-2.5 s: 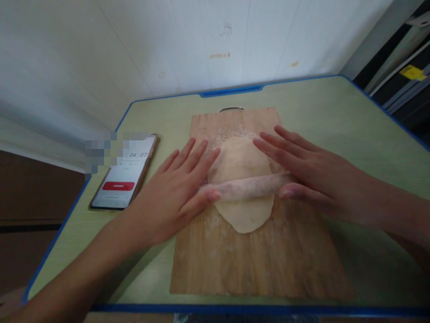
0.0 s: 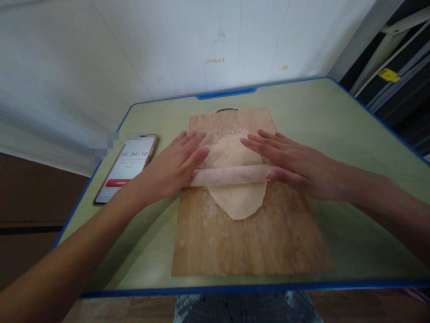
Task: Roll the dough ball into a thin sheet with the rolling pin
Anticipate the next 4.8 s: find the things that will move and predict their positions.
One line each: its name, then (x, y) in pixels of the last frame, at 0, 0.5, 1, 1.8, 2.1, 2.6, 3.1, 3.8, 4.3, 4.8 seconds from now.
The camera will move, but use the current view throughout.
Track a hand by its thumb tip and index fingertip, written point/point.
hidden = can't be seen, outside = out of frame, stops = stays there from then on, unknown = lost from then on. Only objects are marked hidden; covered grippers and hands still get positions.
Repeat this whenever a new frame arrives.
floured wooden rolling pin: (235, 175) (236, 180) (235, 177) (240, 165) (242, 172) (237, 173) (238, 180) (239, 172) (238, 181) (238, 186)
left hand: (209, 150)/(207, 138) (215, 160)/(210, 143) (216, 169)/(213, 150) (212, 186)/(197, 164) (218, 177)/(206, 160) (224, 146)/(221, 137) (221, 146)/(219, 139) (216, 142)/(213, 128) (215, 149)/(213, 128) (215, 158)/(215, 136)
right hand: (261, 174)/(239, 141) (262, 180)/(240, 144) (261, 169)/(239, 140) (273, 180)/(273, 165) (286, 177)/(273, 152) (254, 156)/(241, 133) (255, 165)/(239, 135) (257, 157)/(243, 132) (255, 170)/(241, 136) (252, 180)/(243, 137)

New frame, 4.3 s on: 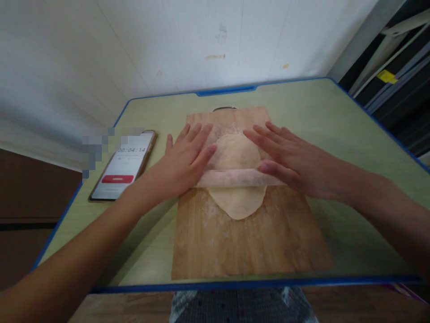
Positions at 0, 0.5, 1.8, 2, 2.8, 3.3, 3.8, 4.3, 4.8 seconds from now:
floured wooden rolling pin: (236, 179) (236, 184) (237, 185) (236, 172) (235, 173) (236, 169) (236, 174) (235, 181) (236, 179)
left hand: (213, 146)/(212, 126) (214, 155)/(213, 134) (216, 165)/(215, 143) (212, 142)/(208, 127) (214, 148)/(213, 134) (211, 141)/(210, 130) (217, 152)/(214, 134) (217, 159)/(215, 139) (218, 162)/(213, 138)
right hand: (253, 167)/(240, 133) (250, 178)/(242, 135) (248, 195)/(236, 145) (248, 172)/(237, 136) (251, 164)/(239, 133) (245, 149)/(237, 129) (246, 156)/(235, 129) (245, 169)/(235, 132) (244, 162)/(236, 130)

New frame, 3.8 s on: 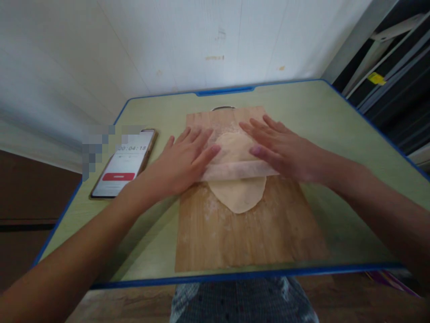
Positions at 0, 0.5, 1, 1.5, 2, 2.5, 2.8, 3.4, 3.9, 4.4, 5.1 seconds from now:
left hand: (218, 149)/(214, 133) (218, 156)/(215, 137) (219, 158)/(213, 136) (226, 163)/(220, 142) (228, 154)/(227, 138) (239, 163)/(234, 140) (240, 159)/(234, 140) (246, 175)/(239, 145) (250, 189)/(241, 152) (251, 178)/(245, 148) (244, 170)/(244, 137)
right hand: (246, 152)/(235, 127) (246, 164)/(235, 130) (244, 158)/(235, 128) (243, 166)/(234, 142) (238, 158)/(226, 141) (239, 163)/(229, 143) (239, 162)/(228, 145) (244, 175)/(234, 147) (248, 178)/(237, 146) (250, 172)/(237, 140) (249, 172)/(237, 136)

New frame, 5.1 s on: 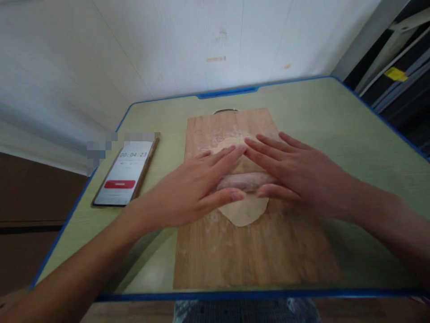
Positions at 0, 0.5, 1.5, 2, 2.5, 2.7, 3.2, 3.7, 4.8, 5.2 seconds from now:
floured wooden rolling pin: (242, 182) (242, 181) (239, 173) (240, 179) (242, 188) (241, 182) (240, 186) (238, 176) (241, 177) (242, 182)
left hand: (247, 180)/(246, 142) (233, 164)/(236, 126) (225, 146)/(217, 127) (229, 162)/(221, 140) (237, 181)/(227, 149) (231, 172)/(224, 143) (224, 175)/(219, 143) (198, 189)/(200, 168) (219, 140)/(220, 143) (216, 143)/(214, 152)
right hand: (252, 182)/(239, 141) (256, 182)/(243, 145) (254, 174)/(240, 143) (254, 187)/(246, 146) (257, 203)/(247, 155) (256, 194)/(247, 151) (265, 200)/(251, 155) (278, 178)/(266, 166) (256, 137)/(246, 129) (257, 148)/(248, 140)

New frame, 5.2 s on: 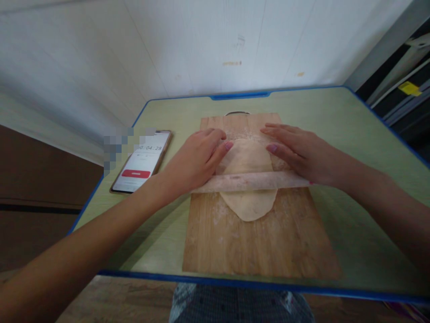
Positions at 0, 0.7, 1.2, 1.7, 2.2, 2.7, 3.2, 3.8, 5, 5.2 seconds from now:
floured wooden rolling pin: (250, 182) (250, 180) (250, 182) (251, 189) (252, 192) (251, 188) (250, 186) (252, 191) (252, 191) (252, 196)
left hand: (229, 143)/(225, 152) (227, 139)/(224, 146) (227, 146)/(225, 148) (233, 157)/(230, 144) (237, 160)/(230, 142) (235, 156)/(229, 145) (235, 158)/(228, 145) (238, 164)/(232, 148) (237, 172)/(230, 149) (240, 180)/(233, 155)
right hand: (268, 151)/(258, 143) (269, 149)/(260, 143) (272, 157)/(262, 138) (273, 168)/(265, 140) (270, 171)/(266, 139) (271, 169)/(265, 141) (271, 166)/(266, 140) (278, 173)/(264, 150) (283, 174)/(267, 152) (282, 176)/(267, 156)

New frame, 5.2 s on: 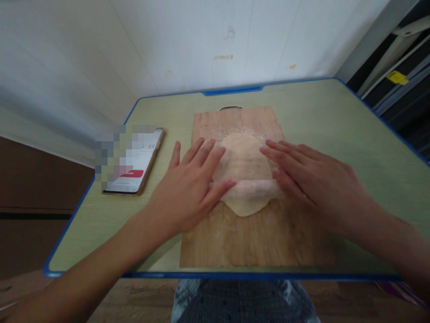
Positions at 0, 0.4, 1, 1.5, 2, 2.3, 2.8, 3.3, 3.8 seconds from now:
floured wooden rolling pin: (247, 189) (248, 196) (246, 185) (245, 181) (248, 189) (246, 185) (247, 187) (245, 206) (245, 209)
left hand: (234, 173)/(226, 149) (236, 186)/(226, 158) (234, 187)/(224, 158) (226, 174)/(219, 160) (224, 180)/(217, 158) (225, 178)/(214, 156) (229, 187)/(215, 158) (234, 218)/(222, 178) (236, 230)/(224, 185)
right hand: (276, 168)/(261, 149) (272, 178)/(262, 150) (267, 168)/(259, 147) (268, 167)/(259, 153) (280, 178)/(270, 157) (278, 175)/(270, 155) (282, 184)/(271, 163) (285, 213)/(278, 176) (288, 226)/(282, 183)

